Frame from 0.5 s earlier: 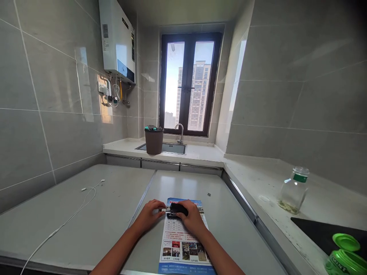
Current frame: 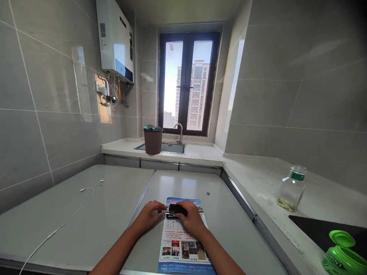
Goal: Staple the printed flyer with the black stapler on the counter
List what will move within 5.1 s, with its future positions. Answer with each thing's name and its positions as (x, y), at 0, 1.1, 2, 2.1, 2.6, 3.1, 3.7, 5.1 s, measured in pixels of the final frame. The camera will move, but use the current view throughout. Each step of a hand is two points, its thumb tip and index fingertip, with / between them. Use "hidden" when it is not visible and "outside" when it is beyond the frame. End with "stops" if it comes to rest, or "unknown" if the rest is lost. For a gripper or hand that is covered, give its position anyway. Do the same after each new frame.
left hand: (163, 214)/(166, 210) (163, 210)/(167, 208) (164, 213)/(165, 214) (165, 215)/(165, 216) (166, 219)/(167, 219) (166, 222)/(167, 214) stops
right hand: (178, 213)/(175, 205) (182, 211)/(179, 203) (179, 214)/(176, 204) (178, 215)/(176, 204) (176, 218)/(174, 207) (175, 219)/(173, 208) (174, 221)/(172, 210) (173, 222)/(171, 211)

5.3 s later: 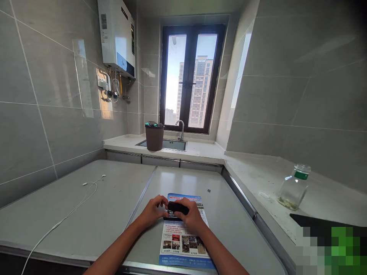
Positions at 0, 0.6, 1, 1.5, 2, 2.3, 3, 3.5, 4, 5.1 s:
black stapler: (177, 209) (188, 197) (185, 199) (184, 201) (183, 201) (183, 202) (184, 201) (192, 194) (199, 196) (192, 205)
printed flyer: (184, 228) (184, 228) (184, 228) (184, 228) (184, 228) (183, 227) (183, 227) (181, 222) (172, 205) (170, 206)
left hand: (168, 214)/(167, 208) (168, 208)/(169, 200) (167, 213)/(171, 205) (161, 210)/(169, 202) (166, 210)/(170, 199) (168, 204)/(173, 197) (168, 210)/(174, 207) (170, 208)/(173, 202) (162, 195)/(164, 190) (162, 196)/(165, 192)
right hand: (175, 214)/(173, 204) (188, 198)/(188, 191) (186, 200)/(186, 194) (185, 202)/(184, 195) (184, 202)/(182, 196) (184, 203)/(182, 197) (185, 202)/(183, 195) (193, 194)/(192, 188) (203, 198)/(198, 187) (190, 199)/(191, 208)

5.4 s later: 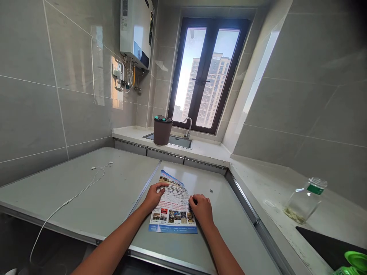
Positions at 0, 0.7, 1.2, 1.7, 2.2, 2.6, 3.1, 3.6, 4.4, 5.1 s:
black stapler: (194, 202) (194, 201) (195, 201) (195, 201) (195, 202) (196, 202) (199, 206) (197, 206) (172, 192) (214, 209)
printed flyer: (174, 201) (173, 201) (173, 201) (174, 201) (173, 201) (173, 201) (173, 201) (175, 205) (171, 207) (213, 222)
left hand: (165, 190)/(168, 185) (165, 190)/(168, 186) (165, 190)/(168, 186) (165, 190)/(168, 186) (165, 190)/(168, 186) (165, 191)/(168, 186) (164, 191)/(167, 187) (163, 198)/(167, 186) (159, 190)/(162, 185) (168, 187)/(168, 198)
right hand: (192, 196)/(192, 205) (193, 197)/(192, 205) (193, 197)/(192, 204) (194, 196)/(192, 204) (193, 197)/(192, 204) (193, 198)/(192, 205) (191, 199)/(189, 204) (195, 211)/(194, 204) (175, 196)/(174, 192) (213, 201)/(213, 202)

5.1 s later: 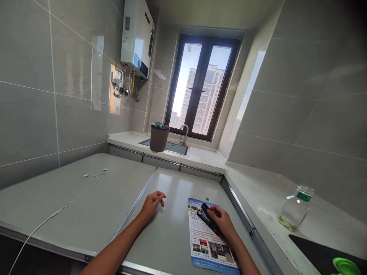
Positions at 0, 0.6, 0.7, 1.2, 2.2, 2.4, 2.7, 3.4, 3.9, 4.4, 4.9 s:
left hand: (163, 196)/(164, 207) (165, 199)/(160, 208) (165, 199)/(159, 208) (165, 199)/(167, 206) (166, 201)/(168, 208) (166, 203)/(168, 209) (162, 206)/(164, 212) (165, 199)/(162, 211) (164, 200)/(164, 207) (160, 203)/(154, 206) (161, 203)/(154, 205)
right hand: (209, 210)/(209, 212) (219, 208)/(221, 219) stops

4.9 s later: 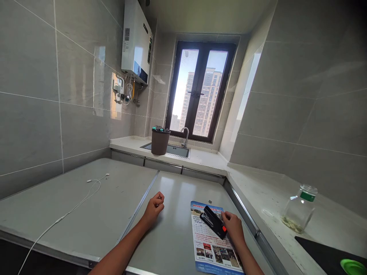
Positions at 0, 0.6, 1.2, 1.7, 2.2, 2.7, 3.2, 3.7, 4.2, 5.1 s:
black stapler: (214, 222) (214, 222) (214, 222) (212, 222) (212, 223) (198, 218) (160, 211) (159, 211) (168, 210) (185, 207)
printed flyer: (212, 235) (212, 235) (212, 235) (211, 235) (212, 236) (195, 233) (158, 226) (182, 235) stops
left hand: (163, 206)/(156, 209) (163, 206)/(155, 210) (163, 206)/(155, 211) (162, 206)/(155, 210) (162, 207)/(155, 210) (156, 202)/(150, 205) (145, 197)/(140, 202) (144, 199)/(140, 202) (154, 189)/(150, 202) (169, 218)/(172, 205)
right hand: (221, 211)/(223, 221) (221, 211)/(224, 222) (221, 212)/(223, 221) (221, 214)/(222, 224) (215, 206)/(215, 208) (195, 204)/(192, 198) (162, 197)/(163, 190) (159, 205)/(162, 203) (170, 217)/(171, 215) (189, 209)/(187, 203)

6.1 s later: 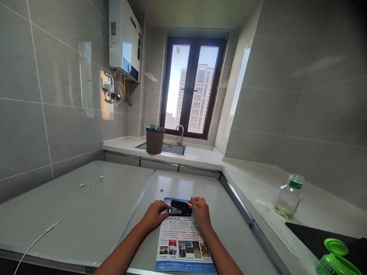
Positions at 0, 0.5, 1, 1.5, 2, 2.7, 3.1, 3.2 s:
left hand: (167, 214)/(170, 209) (168, 214)/(170, 210) (167, 213)/(168, 209) (167, 204)/(165, 200) (164, 200)/(168, 200) (163, 197)/(164, 197) (168, 204)/(169, 205) (169, 208)/(169, 207)
right hand: (191, 199)/(186, 203) (194, 199)/(193, 211) (184, 205)/(186, 204) (186, 214)/(177, 205) (184, 211)/(173, 206) (184, 211)/(184, 205) stops

